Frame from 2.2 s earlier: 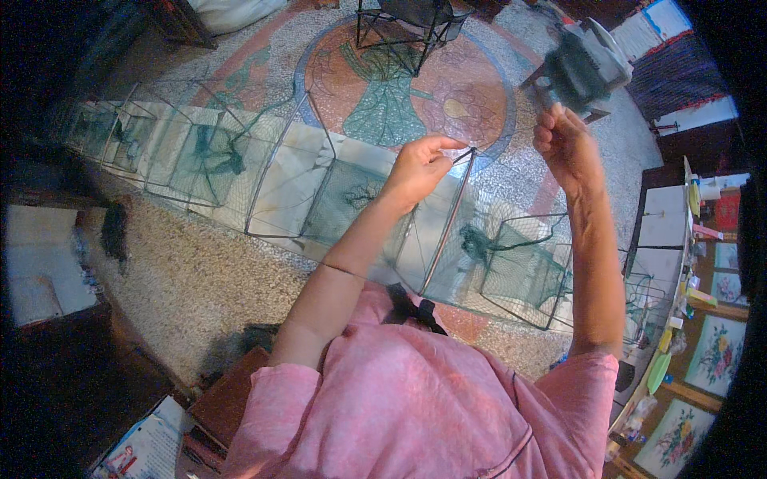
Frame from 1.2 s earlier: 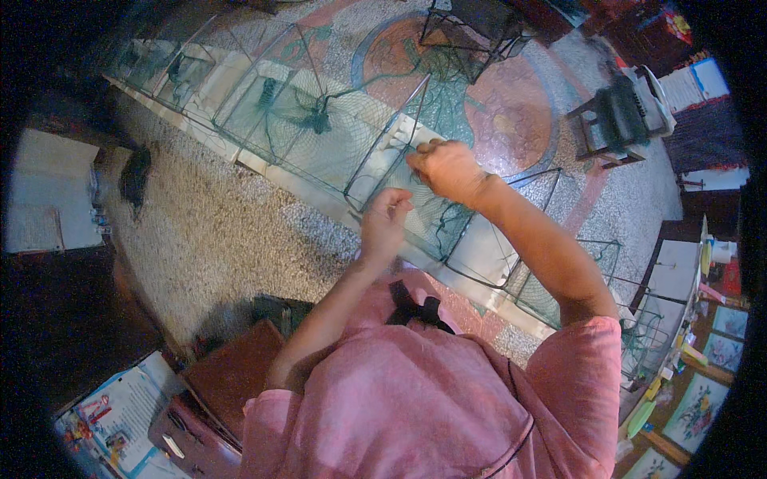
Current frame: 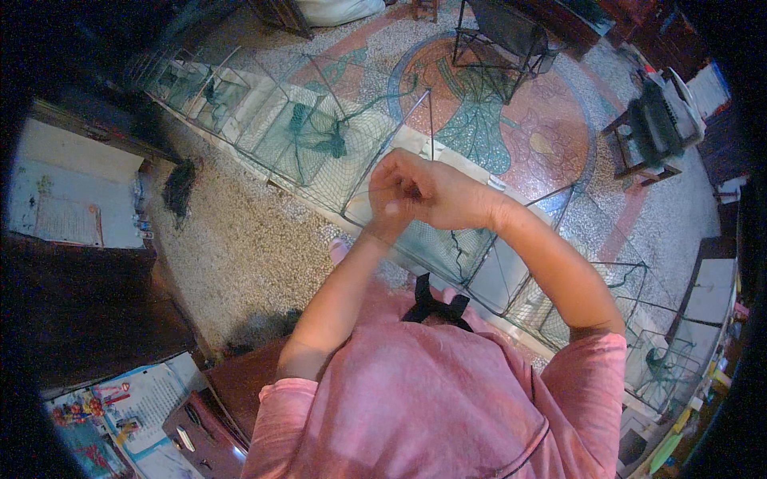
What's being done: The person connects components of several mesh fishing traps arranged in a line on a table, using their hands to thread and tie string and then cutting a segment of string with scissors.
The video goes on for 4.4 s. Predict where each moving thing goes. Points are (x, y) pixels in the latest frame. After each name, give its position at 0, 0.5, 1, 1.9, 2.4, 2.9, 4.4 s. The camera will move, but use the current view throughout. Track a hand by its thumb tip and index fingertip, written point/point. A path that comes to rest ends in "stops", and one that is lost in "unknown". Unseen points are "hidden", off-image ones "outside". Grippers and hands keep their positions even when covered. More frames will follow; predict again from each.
thin dark green string: (401, 198) (492, 205) (439, 178) (429, 197) (421, 191) (419, 185) (409, 186)
right hand: (397, 208)/(389, 187) (569, 197)/(584, 203) (466, 182)/(473, 187) (455, 198)/(451, 195) (438, 184)/(438, 179) (427, 181)/(430, 171) (418, 200)/(420, 191)

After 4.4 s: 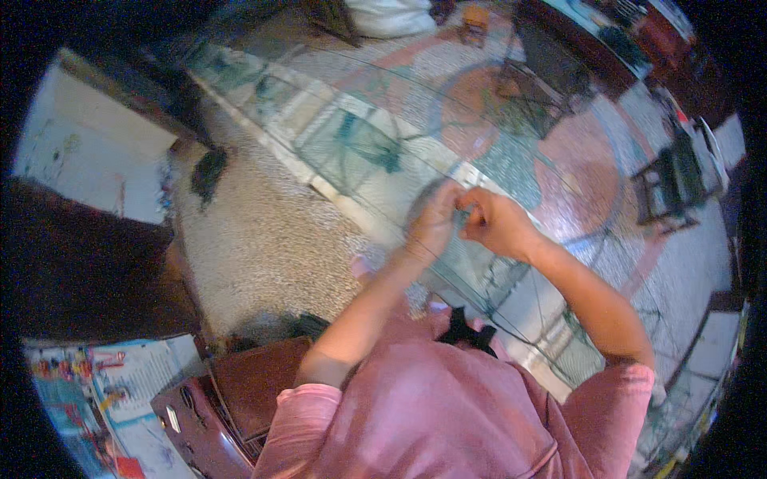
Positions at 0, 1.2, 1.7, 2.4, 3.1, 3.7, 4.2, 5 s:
thin dark green string: (455, 213) (489, 221) (499, 215) (467, 222) (472, 222) (466, 203) (469, 203) (465, 211)
left hand: (455, 197)/(460, 195) (476, 209)/(471, 209) (471, 210)/(470, 199) (470, 216)/(469, 218) (469, 213)/(471, 218) (466, 200)/(465, 203) (468, 211)/(469, 216) (468, 211)/(464, 213)
right hand: (463, 229)/(466, 220) (520, 217)/(510, 218) (560, 225)/(558, 223) (488, 219)/(494, 220) (487, 221)/(490, 215) (476, 211)/(481, 208) (472, 183)/(476, 195) (480, 201)/(483, 200)

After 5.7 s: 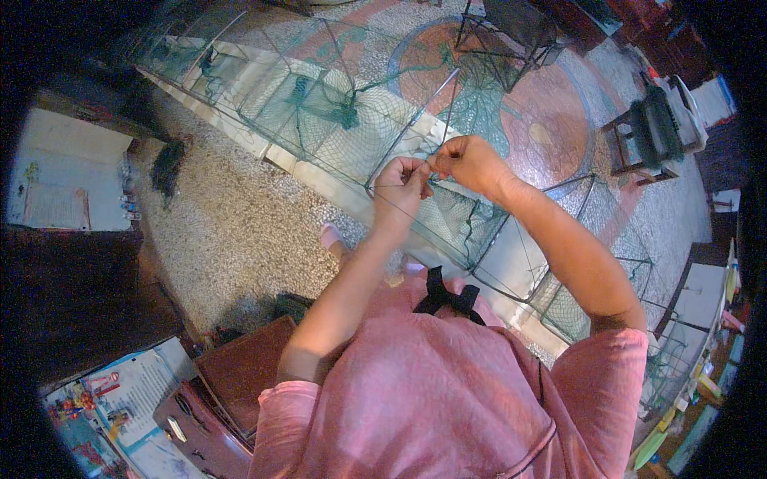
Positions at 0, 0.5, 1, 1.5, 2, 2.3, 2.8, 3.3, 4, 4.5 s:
thin dark green string: (425, 170) (412, 183) (429, 159) (439, 182) (450, 86) (441, 86) (458, 61) (454, 60) (480, 74) (453, 100)
left hand: (427, 165)/(426, 168) (434, 180)/(432, 174) (438, 176)/(430, 164) (386, 276)/(412, 260) (457, 63)/(470, 65) (434, 70)/(447, 78) (455, 44)/(460, 35) (454, 48)/(451, 48) (459, 72)/(462, 68) (447, 79)/(450, 77)
right hand: (433, 164)/(442, 170) (406, 153)/(408, 154) (411, 85)/(417, 94) (475, 120)/(476, 135) (442, 89)/(434, 97) (441, 87)/(435, 93) (453, 56)/(460, 51) (459, 60)/(466, 66) (500, 64)/(503, 74) (464, 107)/(457, 113)

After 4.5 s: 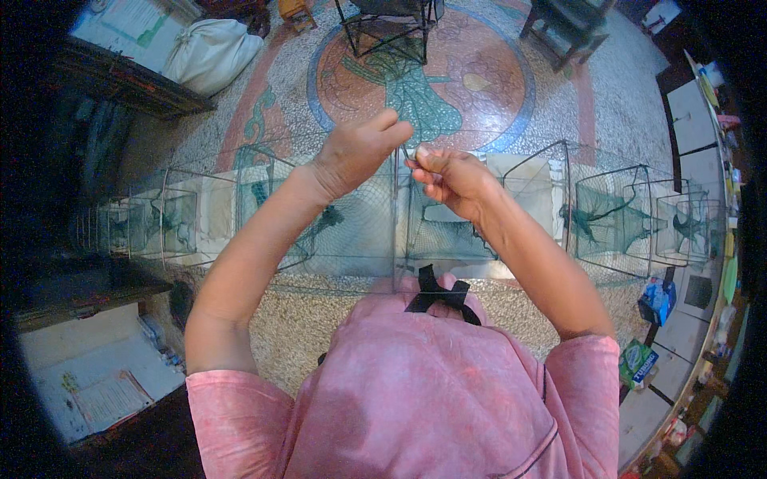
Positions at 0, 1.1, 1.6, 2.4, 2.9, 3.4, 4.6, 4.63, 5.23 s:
thin dark green string: (407, 152) (403, 146) (403, 144) (387, 106) (412, 118) (407, 142) (404, 136) (403, 137) (402, 121)
left hand: (391, 138)/(394, 136) (389, 141)/(397, 135) (389, 138)/(394, 135) (390, 122)/(390, 118) (394, 127)/(398, 123) (388, 138)/(399, 134) (391, 135)/(392, 127) (391, 135)/(392, 127) (388, 127)/(393, 121)
right hand: (420, 149)/(416, 156) (408, 145)/(409, 150) (404, 147)/(408, 155) (386, 75)/(391, 79) (424, 111)/(426, 118) (409, 134)/(403, 145) (412, 138)/(409, 142) (412, 140)/(409, 143) (412, 112)/(415, 108)

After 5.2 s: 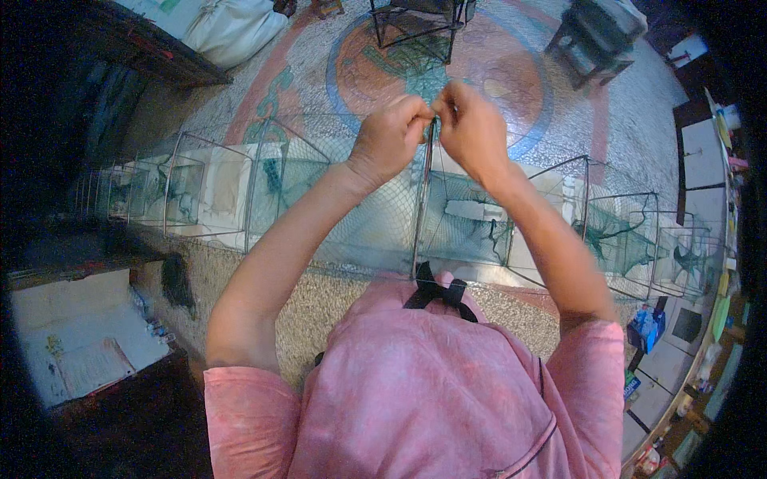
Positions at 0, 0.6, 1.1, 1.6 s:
thin dark green string: (434, 115) (424, 97) (423, 138) (267, 342)
left hand: (419, 119)/(425, 114) (414, 123)/(411, 108) (309, 209)/(313, 191) (232, 327)/(233, 323)
right hand: (445, 107)/(448, 104) (423, 66)/(425, 70) (544, 74)/(532, 71) (290, 356)/(293, 349)

